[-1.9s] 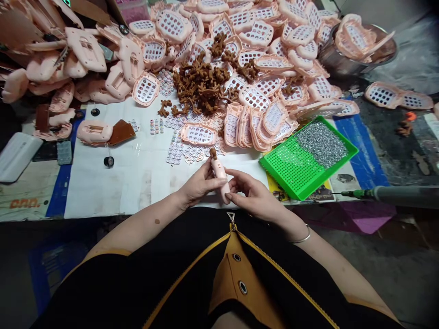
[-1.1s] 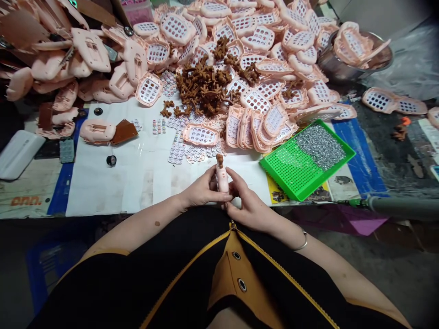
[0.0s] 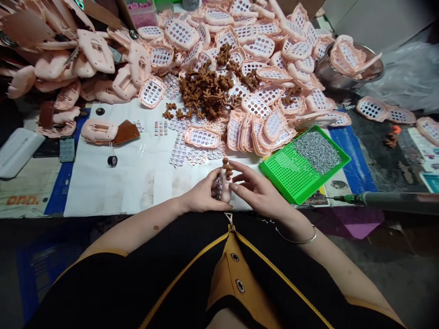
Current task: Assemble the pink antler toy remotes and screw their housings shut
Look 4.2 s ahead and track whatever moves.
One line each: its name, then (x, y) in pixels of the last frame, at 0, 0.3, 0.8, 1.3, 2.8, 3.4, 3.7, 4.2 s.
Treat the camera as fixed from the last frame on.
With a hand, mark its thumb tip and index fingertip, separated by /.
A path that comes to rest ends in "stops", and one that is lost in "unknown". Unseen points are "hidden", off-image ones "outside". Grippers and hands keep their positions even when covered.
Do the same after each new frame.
pink front housing with button keypad: (220, 186) (221, 186) (218, 188) (219, 186) (213, 176) (218, 191) (229, 197) (259, 210)
pink back housing with circuit board and antlers: (226, 186) (228, 185) (223, 187) (226, 185) (214, 171) (219, 188) (226, 198) (263, 208)
left hand: (233, 208)/(231, 170) (235, 202)/(231, 175) (233, 199)/(228, 175) (233, 200)/(228, 175) (218, 179)/(216, 154) (211, 197)/(210, 181) (218, 203)/(225, 175) (212, 186)/(218, 169)
right hand: (232, 185)/(227, 163) (232, 186)/(223, 167) (232, 186)/(223, 168) (227, 189)/(218, 165) (220, 193)/(219, 181) (227, 204)/(213, 180) (228, 212)/(224, 181) (255, 219)/(277, 206)

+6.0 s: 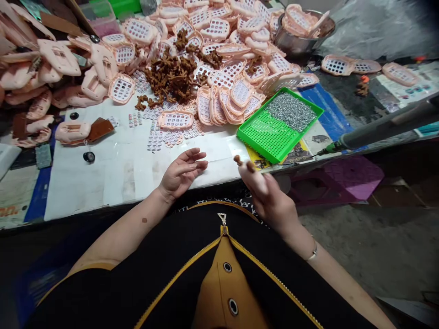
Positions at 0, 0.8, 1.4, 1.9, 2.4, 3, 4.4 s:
pink front housing with button keypad: (252, 183) (221, 173) (208, 167) (209, 167) (207, 161) (208, 172) (205, 170)
pink back housing with circuit board and antlers: (257, 180) (223, 169) (211, 171) (215, 171) (212, 159) (212, 169) (208, 167)
left hand: (195, 167)/(197, 152) (228, 178)/(223, 151) (220, 188)/(220, 156) (228, 182)/(222, 156) (221, 163)/(214, 132) (217, 169)/(211, 142) (201, 162)/(211, 151)
right hand: (255, 194)/(266, 174) (223, 185)/(214, 169) (221, 179)/(213, 168) (214, 169)/(211, 148) (217, 150)/(216, 139) (216, 165)/(208, 147) (206, 168)/(201, 150)

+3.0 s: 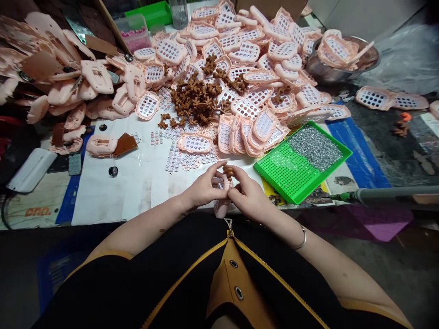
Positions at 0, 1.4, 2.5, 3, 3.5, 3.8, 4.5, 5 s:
pink front housing with button keypad: (221, 195) (218, 193) (219, 190) (215, 191) stops
pink back housing with circuit board and antlers: (226, 192) (221, 191) (222, 188) (217, 187) (214, 188) (215, 187) stops
left hand: (230, 195)/(227, 162) (216, 186)/(227, 174) (220, 186)/(219, 166) (215, 189)/(216, 167) (210, 192)/(213, 168) (212, 190)/(213, 166) (216, 190)/(214, 164) (213, 191)/(213, 161)
right hand: (229, 190)/(223, 168) (220, 192)/(216, 171) (219, 196)/(218, 177) (216, 198)/(213, 179) (214, 202)/(208, 178) (215, 198)/(211, 176) (218, 194)/(212, 174) (218, 194)/(214, 173)

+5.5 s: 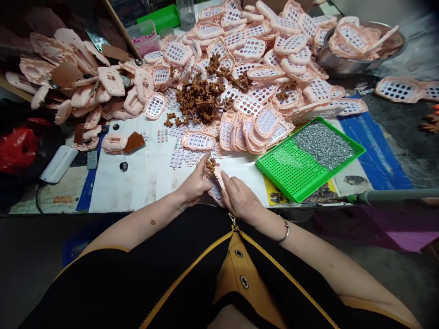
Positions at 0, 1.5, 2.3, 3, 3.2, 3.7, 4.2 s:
pink front housing with button keypad: (216, 189) (221, 189) (207, 186) (195, 180) stops
pink back housing with circuit board and antlers: (220, 180) (227, 183) (238, 172) (234, 176) (235, 176) (230, 176) (227, 177)
left hand: (214, 189)/(212, 153) (221, 196)/(227, 176) (196, 180)/(208, 163) (182, 159)/(203, 159) (181, 159)/(204, 162) (182, 156)/(205, 161) (182, 156)/(205, 157)
right hand: (223, 190)/(220, 170) (231, 203)/(223, 171) (254, 169)/(236, 170) (253, 172)/(234, 171) (254, 173)/(234, 173) (250, 173)/(233, 173) (248, 174)/(232, 173)

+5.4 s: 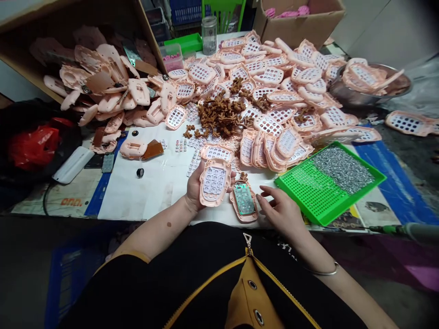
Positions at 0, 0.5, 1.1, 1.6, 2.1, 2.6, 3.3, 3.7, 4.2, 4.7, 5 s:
pink front housing with button keypad: (214, 183) (219, 181) (220, 181) (237, 179) (236, 182) (236, 181) (232, 185) (231, 184) (228, 182) (229, 182) (218, 179)
left hand: (203, 157)/(229, 165) (210, 156)/(232, 164) (212, 157)/(228, 164) (231, 168)/(229, 161) (229, 166)/(229, 164) (235, 172)/(234, 166) (233, 172)/(234, 178) (237, 175)/(233, 179) (230, 169)/(228, 174) (230, 170)/(226, 158) (207, 160)/(231, 158)
right hand: (257, 196)/(257, 189) (231, 190)/(228, 182) (221, 194)/(218, 188) (236, 184)/(235, 177) (237, 184)/(237, 177) (237, 181)/(235, 176) (244, 179)/(243, 172) (241, 180)/(239, 177) (238, 181)/(239, 178) (231, 183)/(233, 178) (212, 196)/(211, 187)

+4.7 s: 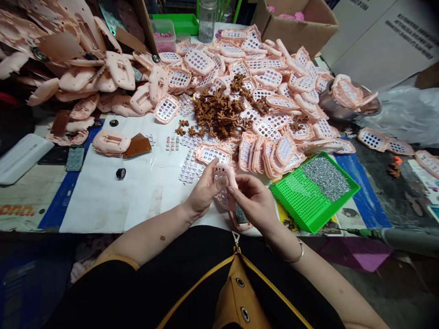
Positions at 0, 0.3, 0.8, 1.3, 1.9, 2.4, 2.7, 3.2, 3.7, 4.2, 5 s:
pink front housing with button keypad: (224, 186) (214, 184) (213, 186) (217, 194) (221, 211) (220, 206) (223, 186) (228, 190) (224, 190) (222, 190) (227, 188)
left hand: (228, 175)/(221, 160) (205, 163)/(227, 161) (191, 160)/(224, 167) (203, 166)/(228, 172) (221, 172)/(245, 186) (214, 166)/(235, 177) (207, 163)/(220, 167) (232, 178)/(228, 170) (228, 179)/(225, 172) (225, 177)/(222, 170) (229, 176)/(227, 169)
right hand: (227, 188)/(229, 182) (206, 202)/(205, 192) (213, 199)/(208, 187) (215, 188)/(211, 183) (223, 198)/(219, 197) (226, 201)/(225, 202) (225, 202)/(221, 185) (235, 183)/(233, 181) (228, 180)/(230, 182) (224, 179)/(222, 172) (234, 178)/(231, 175)

